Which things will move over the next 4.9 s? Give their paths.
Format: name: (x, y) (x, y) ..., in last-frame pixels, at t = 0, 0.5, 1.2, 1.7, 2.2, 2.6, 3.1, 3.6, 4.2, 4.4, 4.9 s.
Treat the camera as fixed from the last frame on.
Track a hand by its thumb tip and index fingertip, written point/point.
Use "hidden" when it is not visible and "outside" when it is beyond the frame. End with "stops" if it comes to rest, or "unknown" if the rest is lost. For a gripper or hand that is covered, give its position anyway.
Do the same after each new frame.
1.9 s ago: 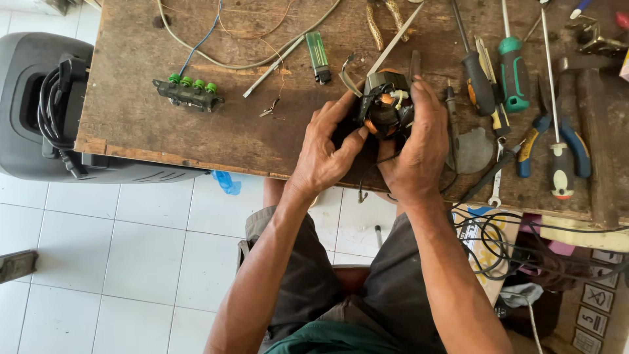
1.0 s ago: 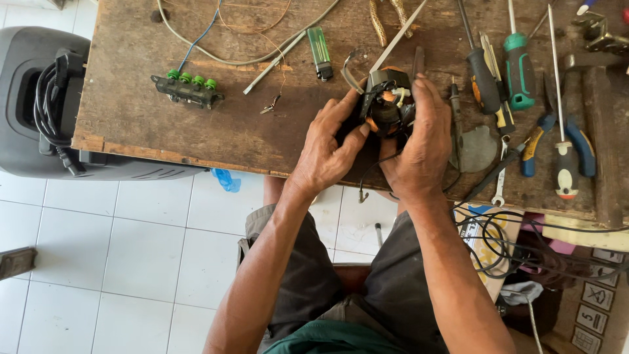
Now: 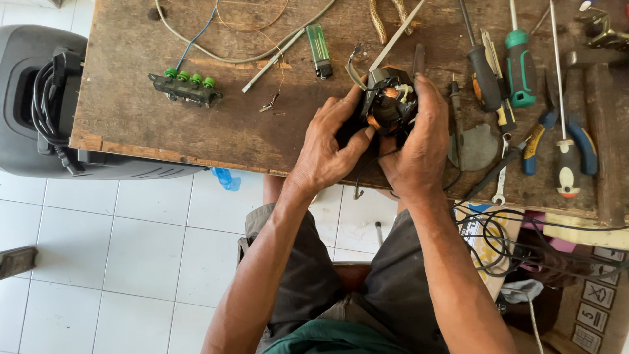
left hand: (370, 138)/(361, 88) (375, 141)/(363, 87) (376, 138)/(363, 81) (372, 133)/(363, 82) (377, 136)/(365, 84) (381, 136)/(367, 90) (376, 132)/(368, 85) (364, 126)/(365, 95) stops
right hand: (377, 121)/(422, 83) (390, 122)/(423, 81) (383, 125)/(425, 80) (377, 124)/(427, 81) (370, 124)/(418, 90) (374, 126)/(421, 94) (374, 123)/(425, 84) (380, 125)/(409, 91) (384, 125)/(410, 90) (372, 120)/(432, 79) (380, 122)/(419, 85)

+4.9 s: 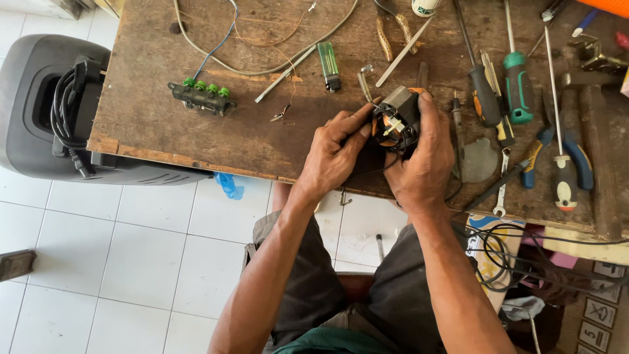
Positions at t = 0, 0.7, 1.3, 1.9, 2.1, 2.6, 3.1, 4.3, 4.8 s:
electric motor stator with copper windings: (398, 119) (397, 119) (399, 118) (405, 115) (407, 112) (408, 114) (391, 103) (391, 105) (391, 114)
left hand: (369, 135)/(375, 107) (374, 134)/(379, 107) (381, 141)/(384, 110) (375, 132)/(382, 105) (381, 142)/(379, 103) (385, 141)/(376, 101) (381, 130)/(369, 93) (393, 142)/(369, 86) (391, 155)/(375, 96)
right hand: (387, 133)/(424, 100) (386, 129)/(419, 99) (388, 128)/(422, 99) (390, 123)/(436, 89) (390, 129)/(437, 92) (389, 133)/(445, 101) (377, 136)/(409, 98) (409, 132)/(409, 130) (419, 136)/(422, 128)

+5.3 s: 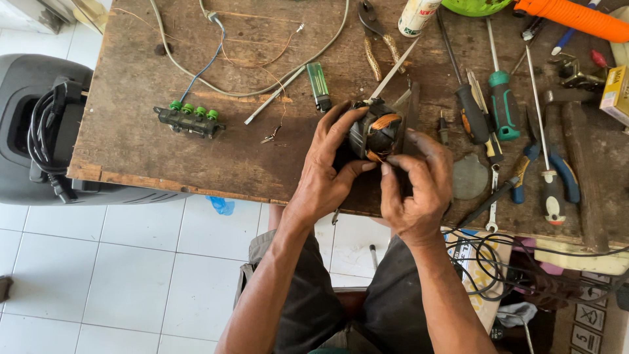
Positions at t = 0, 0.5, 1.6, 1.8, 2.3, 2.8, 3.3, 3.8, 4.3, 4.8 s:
electric motor stator with copper windings: (377, 133) (381, 140) (383, 150) (384, 149) (380, 147) (381, 147) (379, 139) (381, 135) (372, 129) (370, 131)
left hand: (376, 168)/(363, 114) (370, 176)/(370, 134) (373, 185)/(375, 148) (373, 183)/(375, 145) (372, 184)/(372, 141) (373, 181)/(375, 142) (372, 177)/(372, 131) (374, 175)/(372, 129) (371, 164)/(351, 108) (371, 165)/(352, 111)
right hand: (387, 167)/(393, 166) (390, 187)/(387, 183) (381, 192)/(380, 193) (381, 193)/(379, 193) (383, 184)/(383, 177) (382, 188)/(378, 184) (378, 181)/(376, 174) (349, 187)/(346, 179) (383, 171)/(395, 152) (386, 129)/(390, 135)

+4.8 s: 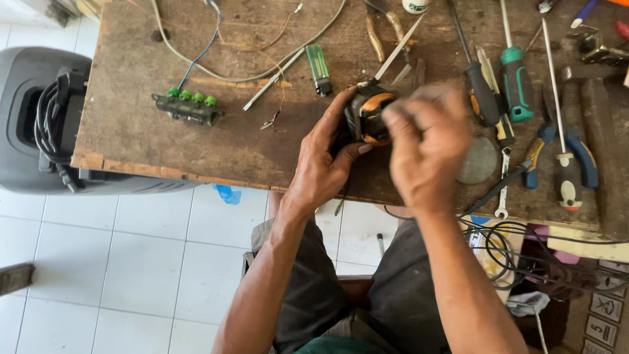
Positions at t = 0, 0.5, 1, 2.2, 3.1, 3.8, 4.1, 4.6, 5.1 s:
electric motor stator with copper windings: (371, 114) (374, 114) (376, 116) (378, 122) stops
left hand: (373, 150)/(352, 93) (372, 148)/(356, 91) (370, 148)/(359, 93) (384, 153)/(367, 103) (368, 141)/(364, 97) stops
right hand: (387, 111)/(391, 117) (412, 149)/(418, 135) (403, 142)/(403, 133) (403, 145)/(404, 143) (416, 145)/(413, 139) (393, 151)/(389, 148) (396, 153)/(396, 152) (398, 155)/(398, 156) (379, 164)/(383, 150)

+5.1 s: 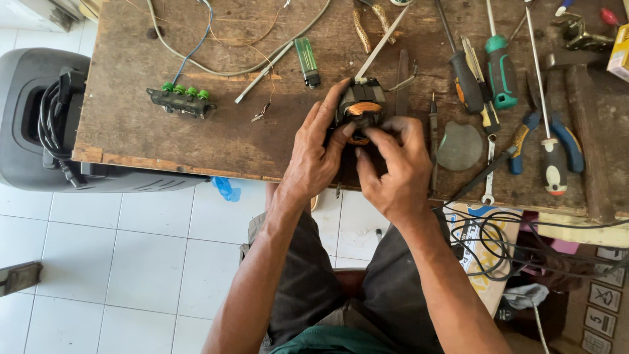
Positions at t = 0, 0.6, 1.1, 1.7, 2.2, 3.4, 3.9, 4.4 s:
electric motor stator with copper windings: (363, 110) (360, 108) (357, 103) (355, 87) (352, 85) (354, 99) (358, 101) (359, 103)
left hand: (352, 130)/(344, 87) (353, 129)/(343, 84) (342, 121)/(335, 80) (351, 131)/(329, 80) (346, 123)/(325, 79) (342, 137)/(322, 78) (346, 138)/(327, 80) (350, 141)/(328, 83)
right hand: (364, 151)/(366, 136) (375, 139)/(370, 134) (397, 135)/(396, 121) (360, 130)/(387, 105) (349, 125)/(381, 79) (346, 124)/(394, 71) (344, 121)/(388, 70) (340, 123)/(387, 82)

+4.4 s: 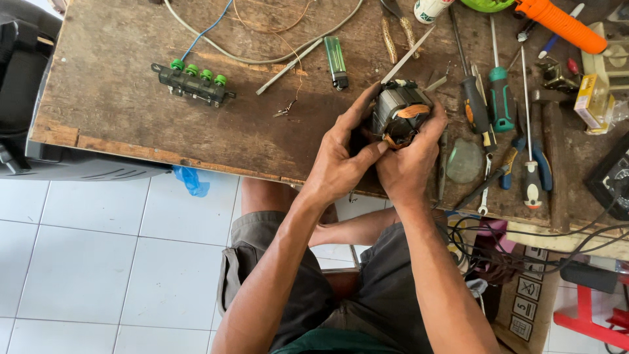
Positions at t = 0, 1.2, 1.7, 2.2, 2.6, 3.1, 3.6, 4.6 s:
electric motor stator with copper windings: (401, 114) (399, 109) (398, 109) (398, 110) (398, 109) (396, 108) (394, 105) (395, 101)
left hand: (388, 150)/(376, 90) (391, 143)/(372, 88) (390, 146)/(371, 90) (390, 145)/(371, 91) (393, 144)/(373, 92) (392, 140)/(371, 92) (391, 138)/(369, 93) (390, 126)/(370, 93)
right hand: (373, 131)/(431, 98) (370, 125)/(425, 91) (362, 124)/(424, 90) (365, 124)/(422, 91) (362, 124)/(413, 95) (358, 123)/(409, 93) (353, 124)/(403, 92) (376, 125)/(406, 92)

